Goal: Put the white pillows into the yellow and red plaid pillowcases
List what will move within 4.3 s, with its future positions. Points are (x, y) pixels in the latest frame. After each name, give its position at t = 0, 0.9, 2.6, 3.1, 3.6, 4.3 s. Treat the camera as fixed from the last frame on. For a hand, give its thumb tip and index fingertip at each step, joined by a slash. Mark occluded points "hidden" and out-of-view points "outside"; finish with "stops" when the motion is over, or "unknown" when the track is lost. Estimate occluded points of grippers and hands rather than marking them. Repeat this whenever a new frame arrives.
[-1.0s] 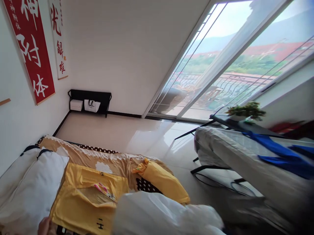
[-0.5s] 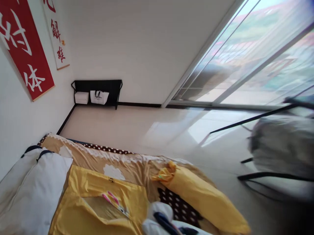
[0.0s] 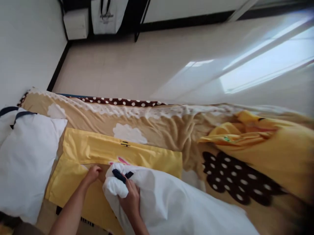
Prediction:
white pillow: (177, 206) (170, 204) hidden (146, 209) (147, 210) (149, 211)
yellow pillowcase with rabbit print: (105, 171) (110, 166) hidden (95, 163) (102, 165) (97, 163)
left hand: (100, 171)/(103, 171) (89, 172)/(90, 167) unknown
right hand: (120, 191)/(117, 175) (103, 174)/(99, 167) unknown

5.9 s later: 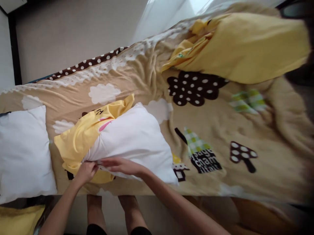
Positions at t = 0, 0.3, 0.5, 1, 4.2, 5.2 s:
white pillow: (132, 145) (132, 148) (123, 146) (117, 157) outside outside
yellow pillowcase with rabbit print: (87, 135) (85, 135) (83, 131) (90, 132) (74, 197) (83, 201)
left hand: (97, 166)/(98, 168) (101, 168)/(101, 173) (91, 139)/(94, 143) (102, 121)/(101, 120) (91, 222)/(93, 203) outside/(98, 234)
right hand: (108, 167)/(102, 164) (159, 136)/(163, 129) (136, 144)/(136, 136) (127, 166)/(117, 146) outside (91, 204)/(91, 191)

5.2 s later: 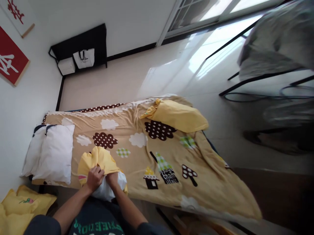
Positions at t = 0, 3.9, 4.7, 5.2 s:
white pillow: (105, 185) (111, 149) (106, 148) (107, 148)
yellow pillowcase with rabbit print: (97, 164) (98, 143) (99, 144) (101, 143)
left hand: (101, 173)/(102, 173) (83, 142)/(81, 143) (111, 150)/(114, 147) (117, 155)/(118, 157)
right hand: (99, 169)/(100, 166) (129, 154)/(135, 153) (125, 160)/(131, 153) (127, 157)/(128, 150)

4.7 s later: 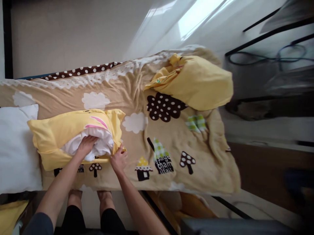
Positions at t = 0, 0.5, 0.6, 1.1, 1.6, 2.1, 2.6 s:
white pillow: (87, 142) (88, 144) (89, 144) (88, 142) (90, 169) (85, 173) (88, 163)
yellow pillowcase with rabbit print: (76, 136) (78, 137) (79, 138) (84, 140) (84, 153) (85, 158) (88, 152)
left hand: (95, 144)/(99, 138) (103, 156)/(106, 157) (89, 151)/(92, 149) (60, 144)/(56, 138) (26, 168)/(23, 157) (35, 168)/(45, 157) (26, 165)/(37, 152)
right hand: (114, 155)/(122, 144) (120, 158)/(121, 145) (119, 156)/(125, 145) (128, 140)/(127, 130) (136, 157)/(140, 143) (135, 162)/(126, 146) (148, 169)/(140, 152)

